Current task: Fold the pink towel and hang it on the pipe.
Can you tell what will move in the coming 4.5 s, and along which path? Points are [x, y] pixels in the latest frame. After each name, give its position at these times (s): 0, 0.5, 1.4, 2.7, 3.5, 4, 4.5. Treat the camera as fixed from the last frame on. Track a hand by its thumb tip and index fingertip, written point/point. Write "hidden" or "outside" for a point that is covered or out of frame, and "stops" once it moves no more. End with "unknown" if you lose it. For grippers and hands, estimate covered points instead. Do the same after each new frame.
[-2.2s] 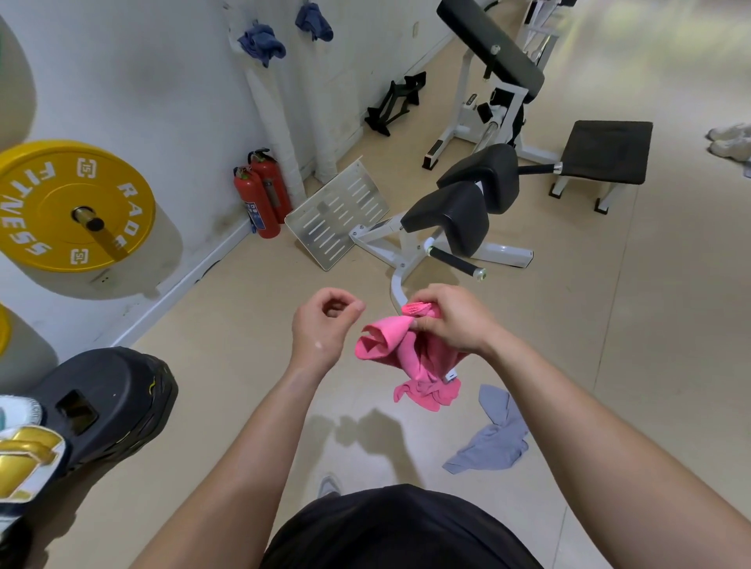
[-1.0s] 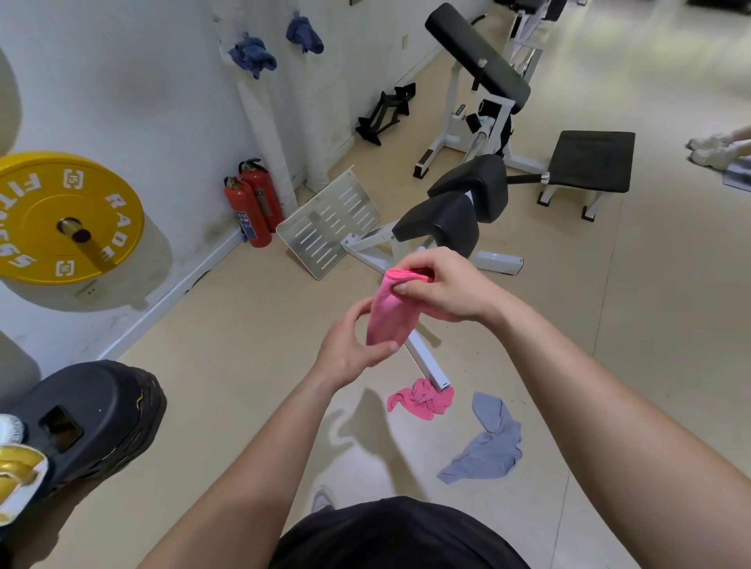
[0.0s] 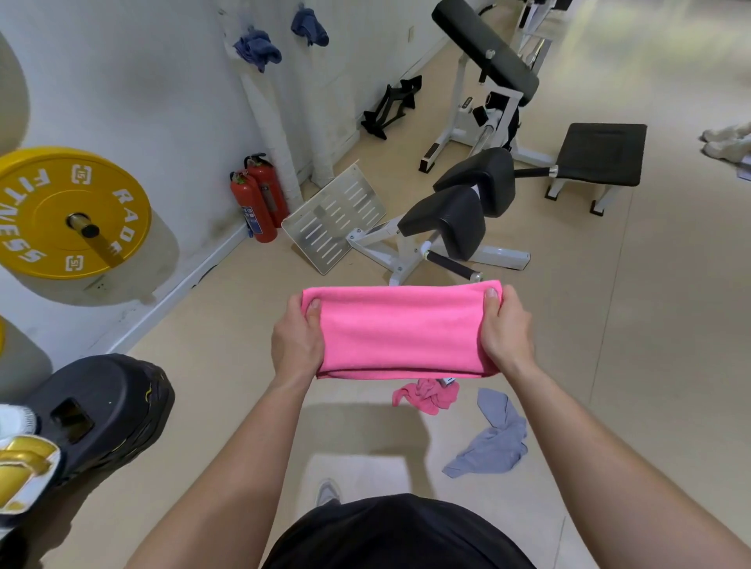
pink towel: [401, 331] [401, 357] [392, 357] [257, 156] outside outside outside
left hand: [311, 301]/[309, 310] [386, 311]/[391, 326] [390, 345]/[391, 342] [228, 129]/[223, 139] outside outside outside
right hand: [496, 291]/[491, 305] [413, 325]/[412, 339] [406, 382]/[406, 334] [266, 122]/[278, 133] outside outside outside

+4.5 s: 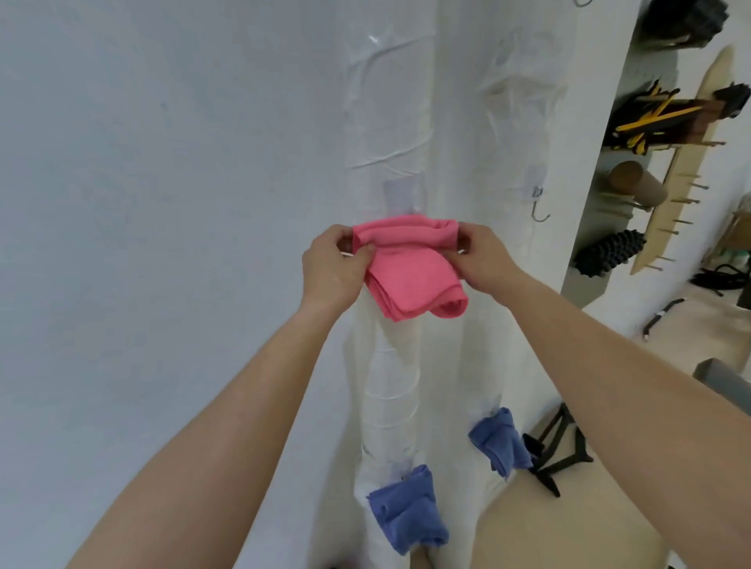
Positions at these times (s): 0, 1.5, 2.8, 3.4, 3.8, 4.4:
pink towel: [410, 265] [425, 276] [424, 282] [423, 280] stops
left hand: [372, 246]/[367, 243] [432, 287]/[403, 239] [413, 260]/[415, 233] [409, 261]/[409, 247] [410, 263]/[409, 250] [410, 280]/[409, 260]
right hand: [435, 253]/[433, 242] [430, 274]/[426, 222] [435, 264]/[417, 238] [431, 254]/[421, 248] [426, 251]/[418, 253] [432, 268]/[424, 258]

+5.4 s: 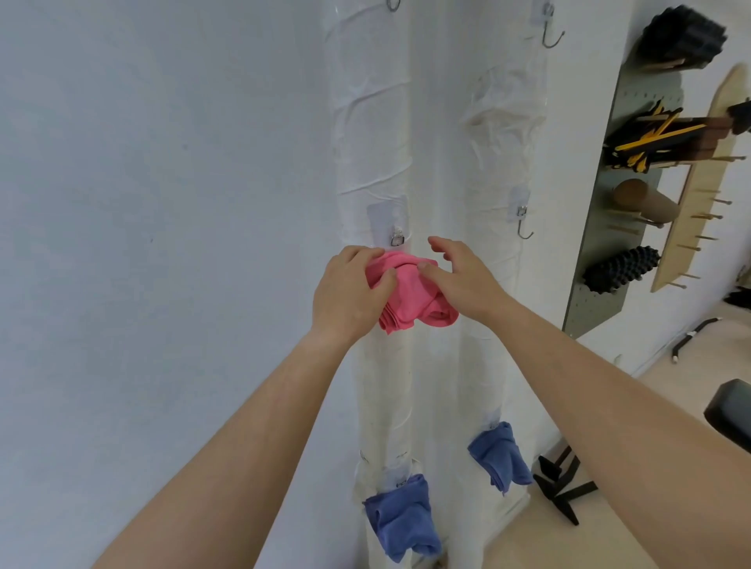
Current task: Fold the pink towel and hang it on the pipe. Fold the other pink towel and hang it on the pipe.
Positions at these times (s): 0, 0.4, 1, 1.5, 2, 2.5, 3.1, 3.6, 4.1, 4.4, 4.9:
left hand: [389, 267]/[382, 249] [382, 307]/[341, 265] [308, 550]/[298, 474] outside unknown
right hand: [422, 263]/[430, 238] [433, 286]/[449, 254] [372, 548]/[410, 484] outside unknown

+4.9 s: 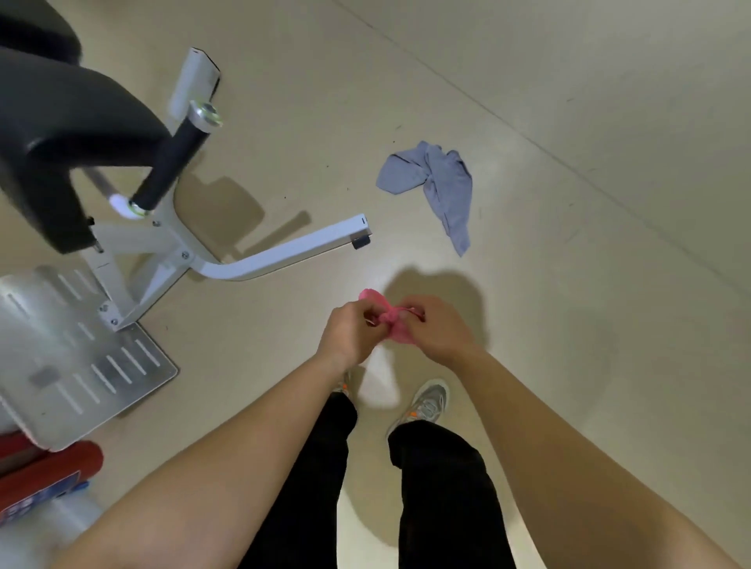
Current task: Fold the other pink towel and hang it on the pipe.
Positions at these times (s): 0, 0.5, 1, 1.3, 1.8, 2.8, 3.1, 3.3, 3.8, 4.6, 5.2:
pink towel: [390, 318] [356, 464] [157, 509] [156, 438] [199, 382] [248, 374] [208, 361] [266, 362] [338, 413] [268, 414] [301, 478]
left hand: [389, 324]/[388, 321] outside/[296, 542] outside outside outside outside outside outside [196, 482]/[172, 477] [194, 516]/[135, 522] outside
right hand: [398, 312]/[389, 320] [297, 531]/[305, 559] outside outside [149, 235]/[189, 253] [286, 357]/[310, 355] [327, 275]/[413, 271] [289, 294]/[396, 293] [211, 504]/[217, 522] [220, 526]/outside [268, 567]/outside

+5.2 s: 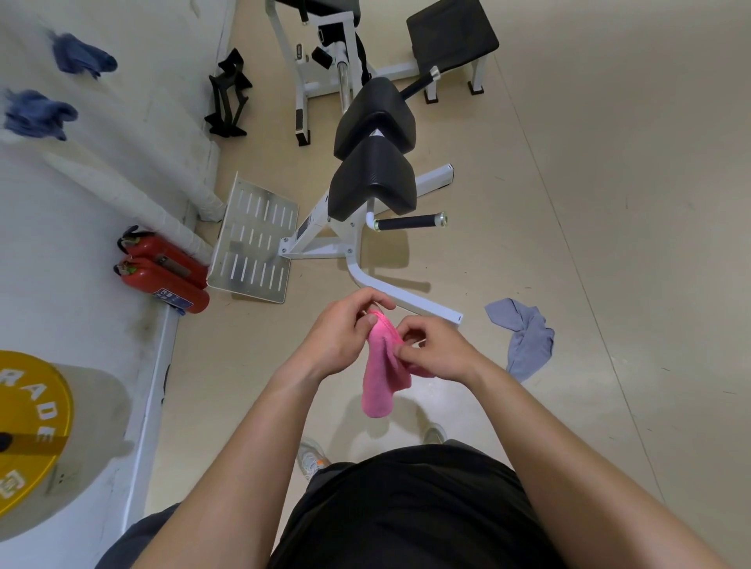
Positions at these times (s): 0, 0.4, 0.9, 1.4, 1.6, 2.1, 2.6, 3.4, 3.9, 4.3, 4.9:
pink towel: [385, 361] [382, 344] [372, 325] [378, 306] [397, 301] [394, 300] [408, 348] [383, 318] [374, 328] [385, 298] [372, 284]
left hand: [370, 316]/[392, 308] [334, 292]/[354, 288] [304, 268]/[324, 263] [282, 272]/[294, 267] [310, 280]/[324, 280] [300, 277]/[301, 275] [397, 312]/[397, 314] [361, 299]/[370, 293] [324, 299]/[329, 295] [337, 268]/[339, 260] [360, 249]/[353, 245]
right hand: [397, 349]/[394, 348] [403, 339]/[403, 345] [439, 336]/[439, 336] [462, 290]/[460, 298] [465, 268]/[462, 275] [474, 252]/[487, 265] [400, 315]/[400, 322] [417, 321]/[409, 296] [406, 313]/[397, 307] [420, 257]/[407, 256] [390, 267]/[387, 245]

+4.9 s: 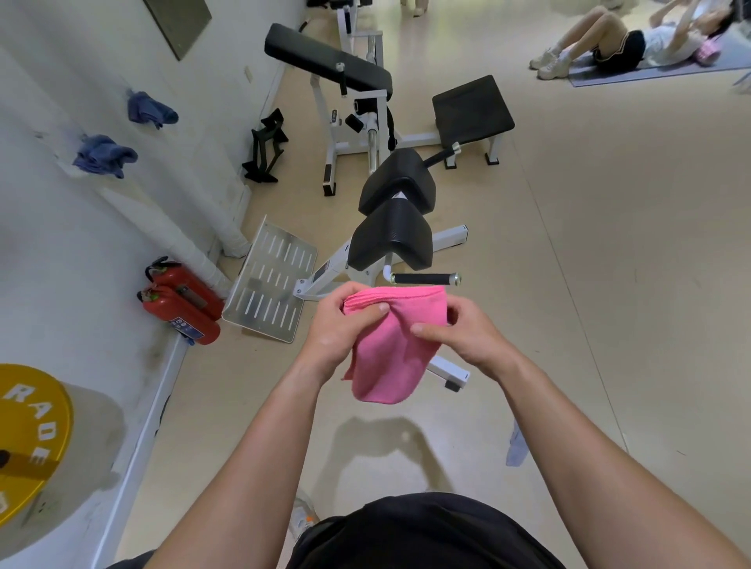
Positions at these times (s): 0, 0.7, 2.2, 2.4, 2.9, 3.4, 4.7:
pink towel: [394, 341] [404, 340] [398, 368] [401, 378] [403, 385] [397, 383] [366, 348]
left hand: [386, 308]/[380, 304] [396, 289]/[394, 296] [303, 322]/[299, 334] [322, 328]/[322, 338] [396, 344]/[398, 349] [393, 340]/[397, 346] [311, 318]/[324, 330]
right hand: [412, 327]/[410, 306] [401, 316]/[411, 317] [487, 330]/[488, 345] [469, 330]/[470, 356] [405, 350]/[411, 354] [410, 366]/[382, 355] [386, 303]/[399, 309]

